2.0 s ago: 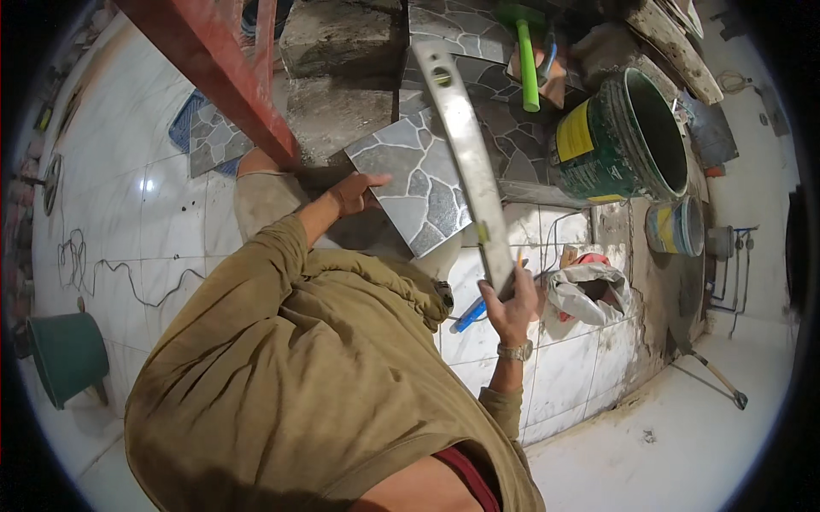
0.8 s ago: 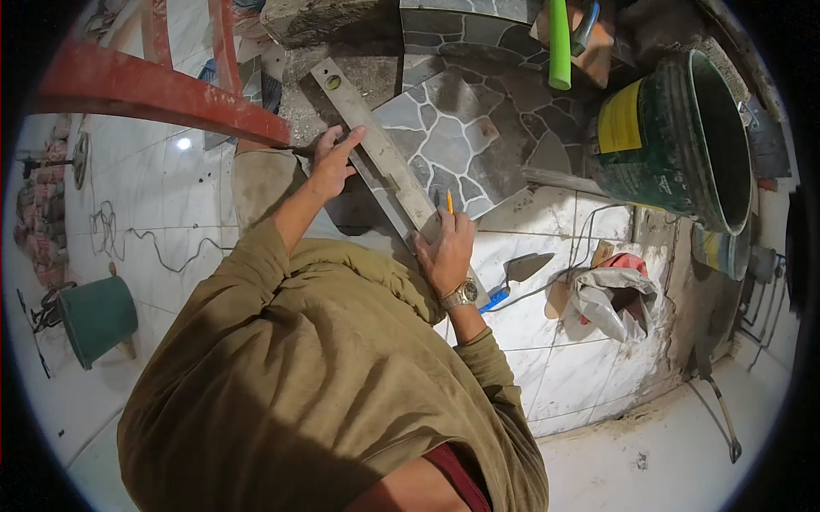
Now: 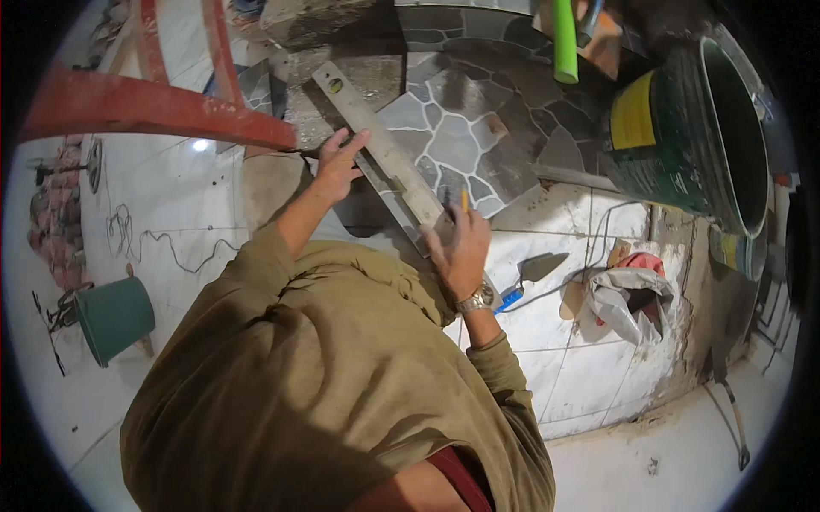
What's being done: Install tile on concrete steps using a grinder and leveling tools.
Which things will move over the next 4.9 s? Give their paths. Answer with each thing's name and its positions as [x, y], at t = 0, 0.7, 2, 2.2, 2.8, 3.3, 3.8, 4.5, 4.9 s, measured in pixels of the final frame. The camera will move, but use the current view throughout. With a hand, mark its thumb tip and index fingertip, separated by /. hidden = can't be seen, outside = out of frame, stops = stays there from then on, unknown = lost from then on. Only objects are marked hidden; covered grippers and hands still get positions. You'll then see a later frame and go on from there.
silver spirit level: [405, 179] [394, 168] [410, 171] [404, 178] [640, 307] [669, 358] [733, 196] [734, 180] [734, 180]
gray stone-pattern tile: [451, 154] [453, 146] [453, 147] [450, 143] [467, 154] [494, 127] [503, 119] stops
yellow pencil: [464, 202] [391, 129] [446, 195] [458, 202] hidden hidden hidden hidden [437, 277]
tape measure with green blade: [453, 298] [453, 298] [453, 298] [453, 298] [453, 298] [453, 298] [453, 298] [455, 288] [430, 305]
left hand: [365, 133]/[351, 129] [363, 132]/[351, 130] [371, 129]/[358, 128] [349, 128]/[366, 130] [384, 153]/[399, 150] [444, 151]/[451, 146] [437, 185]/[439, 189] [408, 228]/[420, 224] [406, 253]/[424, 236]
right hand: [436, 226]/[453, 202] [395, 135]/[395, 129] [437, 215]/[442, 191] [437, 226]/[455, 202] [551, 344]/[584, 333] [656, 333]/[664, 319] [756, 166]/[746, 176] [449, 278]/[460, 272] [428, 304]/[441, 296]

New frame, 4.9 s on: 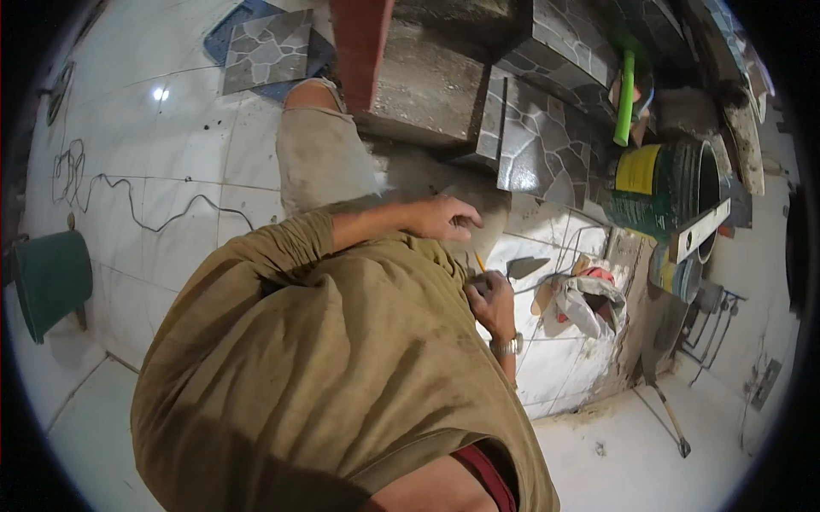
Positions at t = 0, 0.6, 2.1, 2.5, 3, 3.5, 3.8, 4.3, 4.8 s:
yellow pencil: [480, 262] [479, 181] [434, 157] [444, 160] [440, 163] [435, 184] [444, 185] [438, 181] [421, 122]
tape measure with green blade: [479, 285] [409, 170] [281, 103] [301, 102] stops
left hand: [468, 236]/[479, 224] [430, 180]/[434, 159] [289, 104]/[289, 99] [311, 104]/[307, 98] [310, 104]/[309, 98] [309, 105]/[311, 101] stops
right hand: [472, 285]/[479, 279] [465, 184]/[466, 172] [442, 129]/[435, 137] [458, 129]/[450, 136] [442, 138]/[438, 138] [432, 166]/[424, 169] [443, 162]/[432, 166] [445, 157]/[430, 168] [416, 130]/[410, 138]

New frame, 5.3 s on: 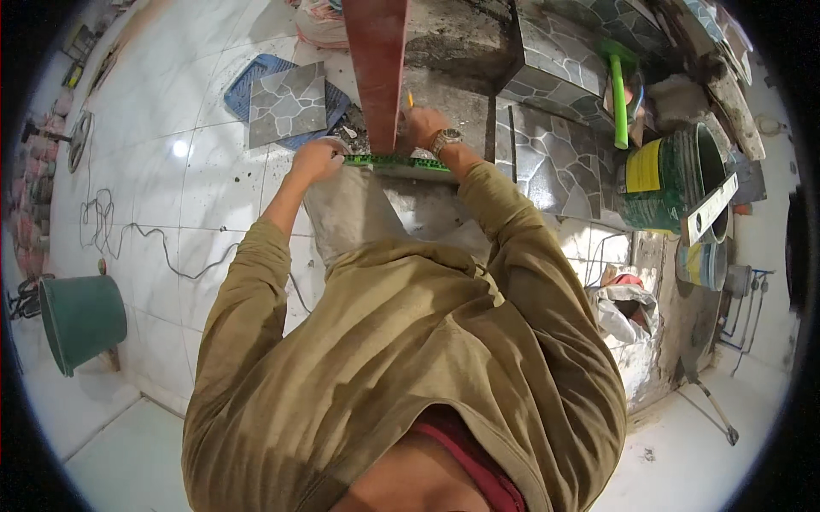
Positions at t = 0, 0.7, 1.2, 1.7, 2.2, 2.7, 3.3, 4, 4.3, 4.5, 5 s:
yellow pencil: [411, 101] [457, 201] [459, 207] [460, 206] hidden hidden hidden hidden hidden hidden hidden
tape measure with green blade: [334, 155] [331, 151] [336, 148] [336, 148] [340, 149] [342, 190] [432, 163] [327, 166] [327, 149] [332, 151] [345, 150]
left hand: [340, 156]/[340, 150] [337, 151]/[338, 147] [337, 150]/[340, 145] [338, 151]/[340, 146] [339, 153]/[340, 149] [354, 189]/[350, 190] [445, 166]/[438, 161] [330, 166]/[327, 163] [332, 146]/[328, 141] [337, 151]/[333, 146] [352, 149]/[344, 145]
right hand: [400, 129]/[405, 121] [442, 215]/[445, 213] [447, 219]/[444, 213] [446, 219]/[443, 215] [447, 219]/[443, 217] [578, 213]/[577, 216] [595, 207]/[591, 203] [491, 176]/[483, 184] [474, 160]/[468, 167] [476, 162]/[472, 170] [484, 163]/[480, 170]

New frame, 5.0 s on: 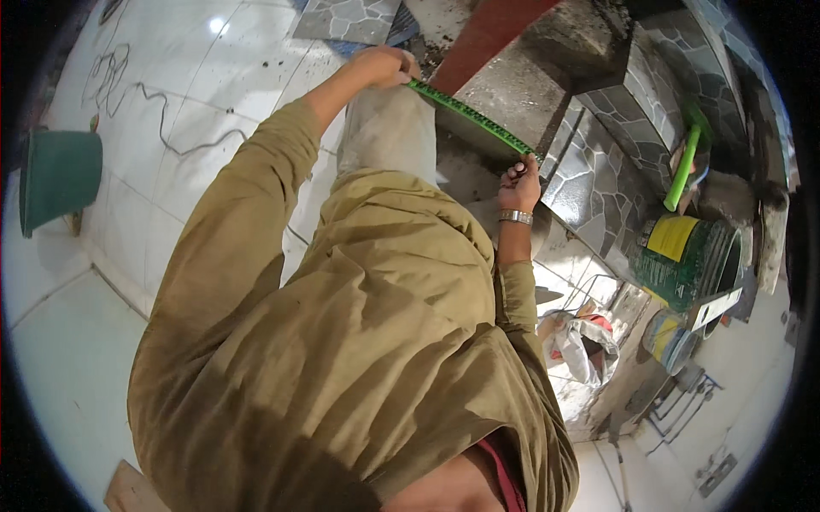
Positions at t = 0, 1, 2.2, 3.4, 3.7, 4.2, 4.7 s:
tape measure with green blade: [400, 74] [444, 130] [502, 154] [508, 156] stops
left hand: [408, 76]/[400, 70] [453, 134]/[444, 128] [532, 165]/[533, 162] [531, 168]/[528, 160] [537, 172]/[529, 158] [531, 168]/[528, 158] [530, 165]/[525, 157]
right hand: [533, 152]/[526, 157] [599, 213]/[601, 209] [605, 230]/[602, 241] [605, 233]/[602, 242] [604, 233]/[599, 244] [608, 235]/[601, 241] [638, 225]/[620, 228]

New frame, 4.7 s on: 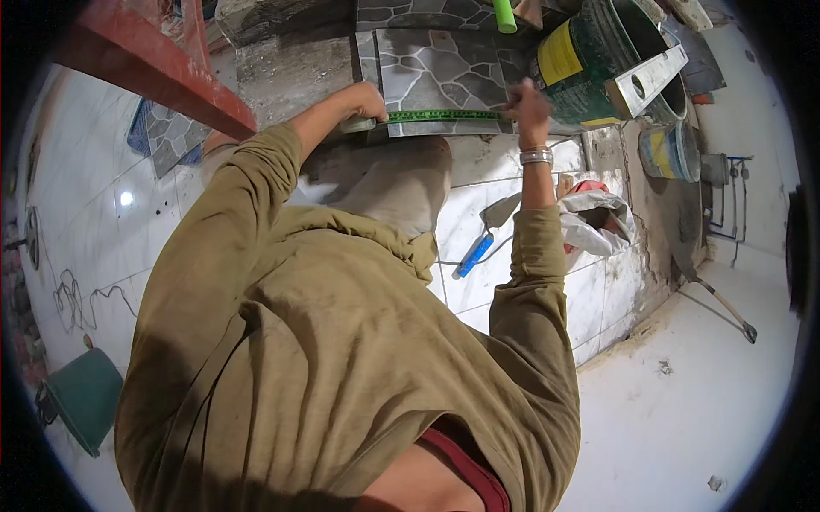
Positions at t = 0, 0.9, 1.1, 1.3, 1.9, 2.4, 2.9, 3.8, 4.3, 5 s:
tape measure with green blade: [360, 123] [359, 122] [362, 123] [361, 123] [359, 116] [357, 100] [362, 105] [358, 112] stops
left hand: [381, 115]/[375, 112] [377, 115]/[370, 109] [383, 116]/[375, 112] [382, 117]/[374, 113] [379, 113]/[375, 107] [375, 92]/[364, 89] [384, 97]/[371, 94] [383, 109]/[372, 97] stops
right hand: [519, 76]/[508, 93] [423, 96]/[425, 101] [426, 97]/[428, 102] [426, 95]/[428, 102] [453, 72]/[448, 73] [508, 92]/[511, 90] [509, 95]/[516, 93] [510, 101]/[513, 101] [508, 97]/[519, 97] [422, 86]/[425, 90]

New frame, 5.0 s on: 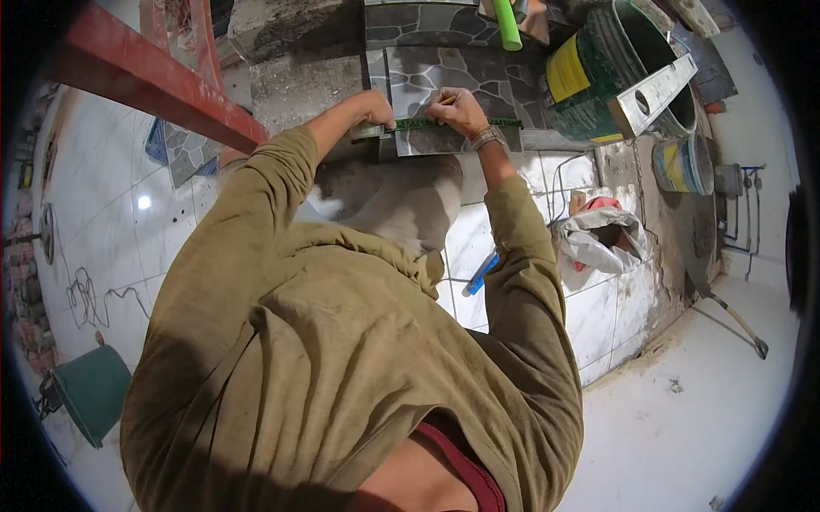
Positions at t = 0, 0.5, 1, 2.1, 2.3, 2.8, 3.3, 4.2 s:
silver spirit level: [656, 93] [656, 93] [656, 93] [675, 101] [645, 118] [517, 209] [460, 214] [435, 198]
yellow pencil: [443, 104] [441, 105] [425, 90] hidden hidden hidden hidden hidden
tape measure with green blade: [368, 131] [369, 130] [354, 129] [303, 120] [285, 121] [297, 114] stops
left hand: [389, 125]/[382, 117] [389, 123]/[380, 117] [369, 123]/[367, 113] [334, 119]/[333, 89] [318, 118]/[318, 91] [398, 144]/[398, 144] [405, 143]/[405, 141] [407, 151]/[412, 96]
right hand: [429, 104]/[433, 108] [428, 107]/[432, 110] [411, 91]/[411, 92] [660, 106]/[639, 87] [607, 138]/[594, 124] [466, 288]/[472, 286] [450, 284]/[458, 277] [431, 273]/[437, 266]

